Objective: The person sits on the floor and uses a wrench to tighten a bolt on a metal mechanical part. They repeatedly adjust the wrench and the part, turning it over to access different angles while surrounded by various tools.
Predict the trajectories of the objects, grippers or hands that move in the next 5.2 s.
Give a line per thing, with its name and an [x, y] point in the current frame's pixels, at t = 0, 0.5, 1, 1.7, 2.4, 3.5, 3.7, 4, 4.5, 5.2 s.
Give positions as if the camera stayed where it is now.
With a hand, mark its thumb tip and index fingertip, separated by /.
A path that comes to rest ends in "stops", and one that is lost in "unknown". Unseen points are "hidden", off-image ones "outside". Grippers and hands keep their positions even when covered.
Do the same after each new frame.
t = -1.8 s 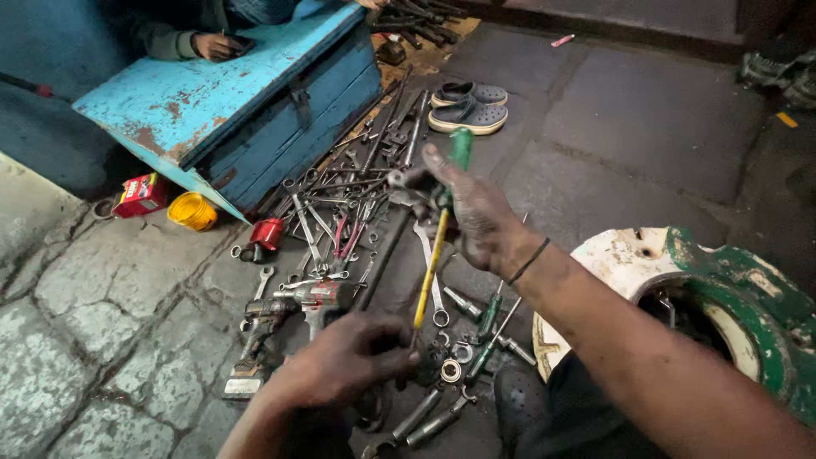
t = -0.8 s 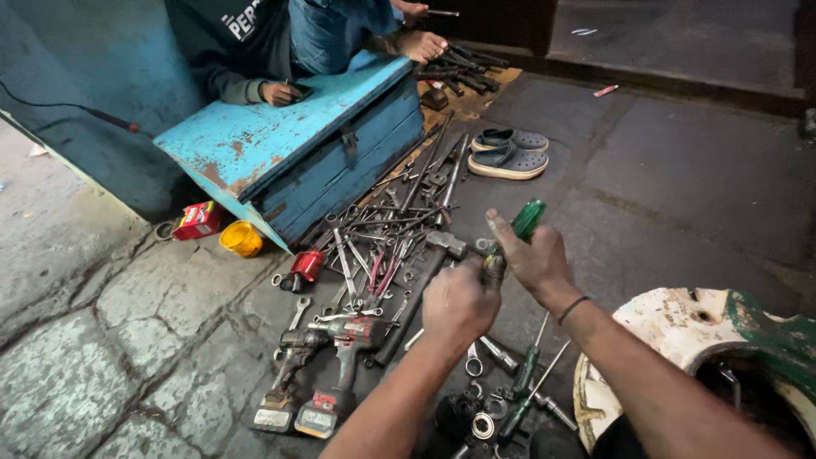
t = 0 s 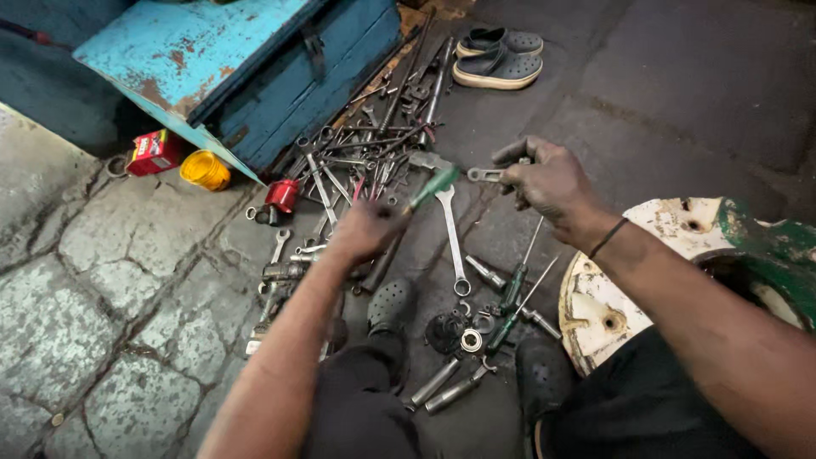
green-handled screwdriver with yellow shaft: [416, 204] [362, 214] [366, 153] stops
small metal connecting rod: [495, 175] [518, 187] [495, 235] [459, 212] [491, 241] hidden hidden [458, 210] [423, 232] [341, 287]
large silver combination wrench: [453, 240] [453, 240] [453, 240] [453, 240] [436, 241] hidden hidden hidden [314, 191] [314, 191]
black-handled sledgehammer: [393, 242] [393, 242] [393, 242] [387, 169] [380, 215] stops
red and grey cordless impact wrench: [331, 275] [331, 275] [331, 275] [309, 261] [297, 267] stops
left hand: [416, 213]/[400, 221] [357, 216]/[355, 207] [412, 249]/[417, 233] [373, 236]/[375, 229] [449, 260]/[432, 264] unknown
right hand: [501, 173]/[492, 159] [530, 187]/[523, 179] [502, 233]/[500, 230] [463, 210]/[458, 206] [473, 221]/[478, 229] unknown

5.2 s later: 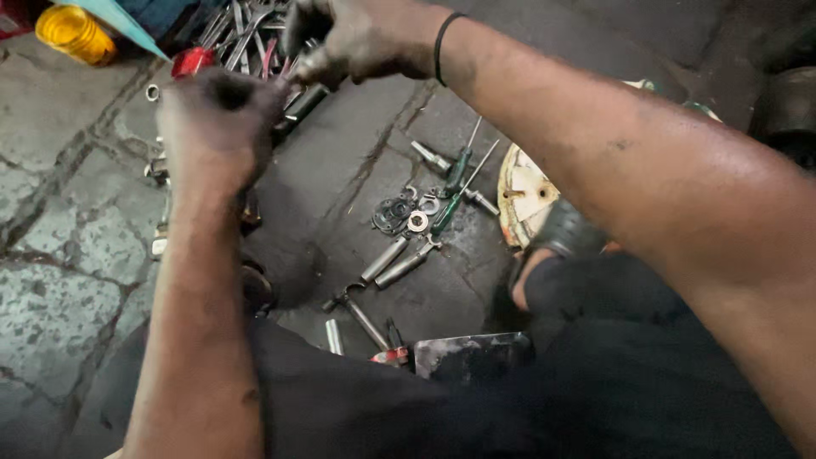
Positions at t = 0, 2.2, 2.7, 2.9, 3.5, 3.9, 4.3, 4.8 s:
small metal connecting rod: [291, 79] [295, 85] [345, 110] [363, 102] [392, 122] [386, 121] [375, 124] [360, 122]
small dark piece of sandpaper: hidden hidden hidden hidden [393, 68] [396, 89] [390, 98] [375, 104]
left hand: [283, 71]/[267, 77] [295, 65]/[288, 59] [342, 95]/[342, 85] [357, 88]/[361, 79] [398, 129]/[393, 103] [394, 135]/[370, 84] [385, 132]/[365, 89] [380, 118]/[340, 60]
right hand: [226, 85]/[227, 65] outside [394, 40]/[410, 21] [395, 34]/[385, 28] [412, 68]/[397, 81] [415, 90]/[401, 102] [406, 101]/[389, 107] [383, 100]/[376, 118]

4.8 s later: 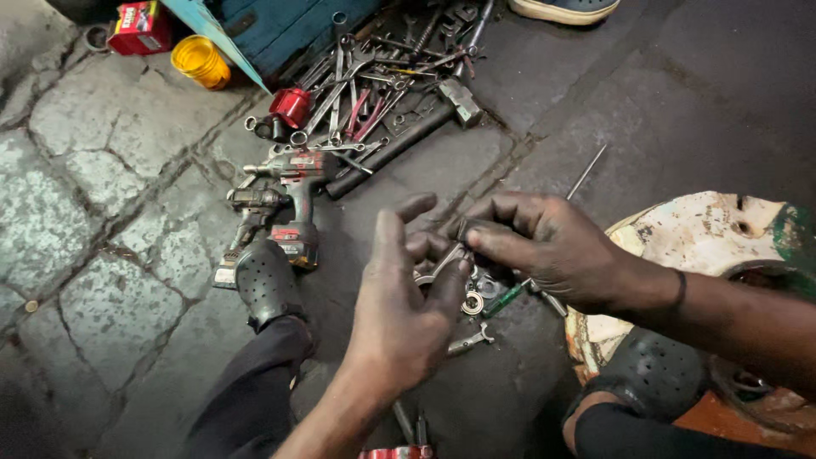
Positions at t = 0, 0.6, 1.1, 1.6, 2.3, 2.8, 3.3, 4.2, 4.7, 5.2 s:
small metal connecting rod: [441, 266] [424, 244] [405, 238] [421, 259] [423, 253] [421, 254] [408, 240] [411, 240] [418, 250] [416, 252]
small dark piece of sandpaper: [462, 231] [443, 210] [454, 183] [431, 207] [430, 195] [444, 215] [449, 191] [437, 206] [426, 196] [438, 199]
left hand: [464, 265]/[434, 196] [448, 253]/[410, 175] [420, 245]/[386, 185] [432, 261]/[403, 190] [437, 256]/[402, 181] [437, 260]/[399, 176] [418, 254]/[379, 174] [431, 248]/[389, 156] [431, 256]/[395, 166] [434, 254]/[394, 167]
right hand: [472, 233]/[459, 242] [451, 210]/[442, 220] [467, 198]/[447, 198] [438, 224]/[433, 233] [445, 221]/[435, 232] [449, 223]/[442, 231] [470, 208]/[451, 196] [440, 215]/[435, 224] [439, 216]/[437, 228] [437, 208]/[435, 224]

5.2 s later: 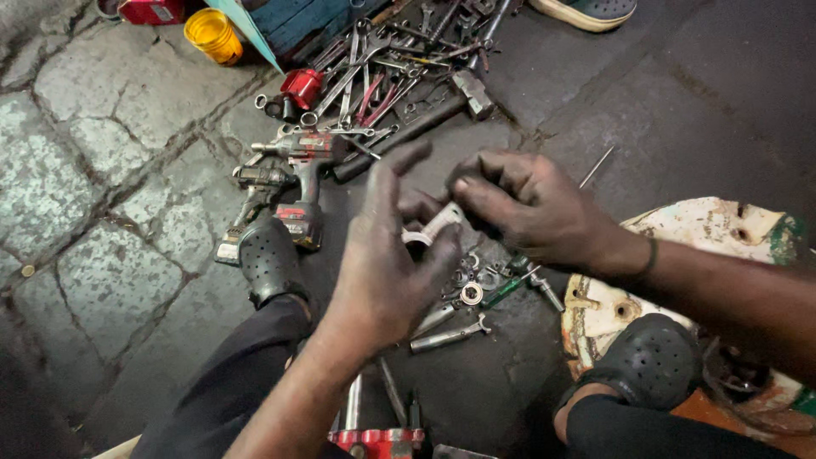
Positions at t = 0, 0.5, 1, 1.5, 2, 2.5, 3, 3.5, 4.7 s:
small metal connecting rod: [436, 227] [422, 218] [437, 202] [444, 200] [418, 180] [437, 155] [407, 151] [406, 161] [407, 161]
small dark piece of sandpaper: [459, 179] [466, 166] [463, 162] [463, 155] [450, 148] [451, 102] [432, 113] [432, 134] [427, 119]
left hand: [453, 231]/[421, 141] [430, 231]/[401, 151] [452, 206]/[423, 160] [435, 167]/[442, 201] [417, 147]/[431, 177] [421, 120]/[433, 158] [403, 119]/[417, 157] [405, 133]/[416, 171] [404, 129]/[419, 157]
right hand: [458, 187]/[453, 204] [485, 181]/[463, 181] [475, 179]/[455, 185] [476, 173]/[461, 176] [470, 159]/[451, 162] [466, 120]/[448, 140] [449, 118]/[431, 134] [454, 146]/[436, 150] [442, 125]/[418, 144]

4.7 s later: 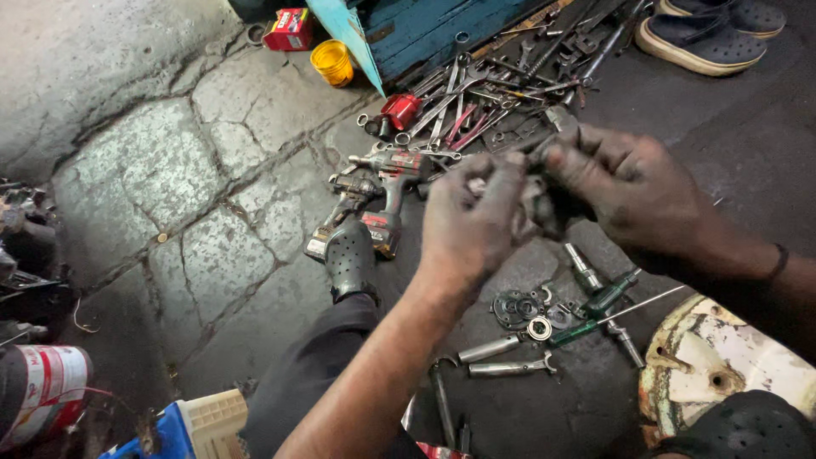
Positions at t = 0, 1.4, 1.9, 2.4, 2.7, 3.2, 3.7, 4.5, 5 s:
small metal connecting rod: [516, 190] [522, 188] [516, 185] [508, 176] [515, 169] [530, 181] [525, 186] [519, 188] [528, 194]
left hand: [519, 161]/[528, 187] [515, 155]/[525, 176] [513, 154]/[517, 187] [508, 148]/[518, 182] [517, 147]/[525, 182] [526, 151]/[532, 178] [525, 154]/[534, 185] [522, 158]/[536, 178] [523, 162]/[531, 190]

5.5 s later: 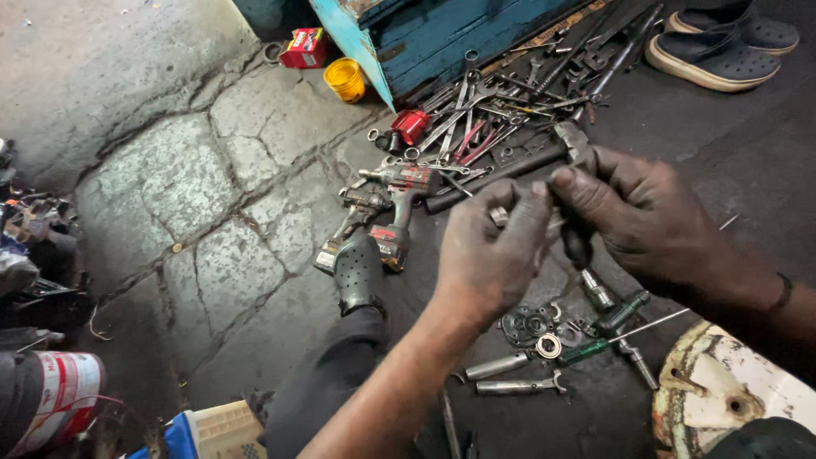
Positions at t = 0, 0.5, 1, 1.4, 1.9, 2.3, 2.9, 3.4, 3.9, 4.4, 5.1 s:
small metal connecting rod: [538, 221] [524, 215] [544, 217] [533, 221] [540, 222] [537, 219] [536, 218] [529, 210] [523, 212] [549, 220] [537, 215]
small dark piece of sandpaper: [557, 179] [544, 200] [580, 187] [613, 198] [585, 197] [577, 197] [575, 197] [585, 180] [564, 179] [572, 170] [566, 177]
left hand: [534, 188]/[541, 214] [527, 188]/[539, 216] [535, 194]/[541, 225] [524, 192]/[530, 228] [530, 194]/[537, 223] [529, 191]/[535, 226] [525, 195]/[534, 222] [512, 184]/[515, 202] [511, 190]/[519, 210] [534, 185]/[545, 214] [532, 188]/[538, 222]
right hand: [563, 189]/[553, 209] [561, 187]/[542, 206] [582, 158]/[556, 201] [617, 178]/[576, 189] [596, 213]/[557, 196] [582, 199]/[546, 202] [579, 197]/[547, 200] [599, 178]/[553, 184] [572, 200]/[538, 194] [579, 190]/[551, 204] [576, 192]/[550, 199]

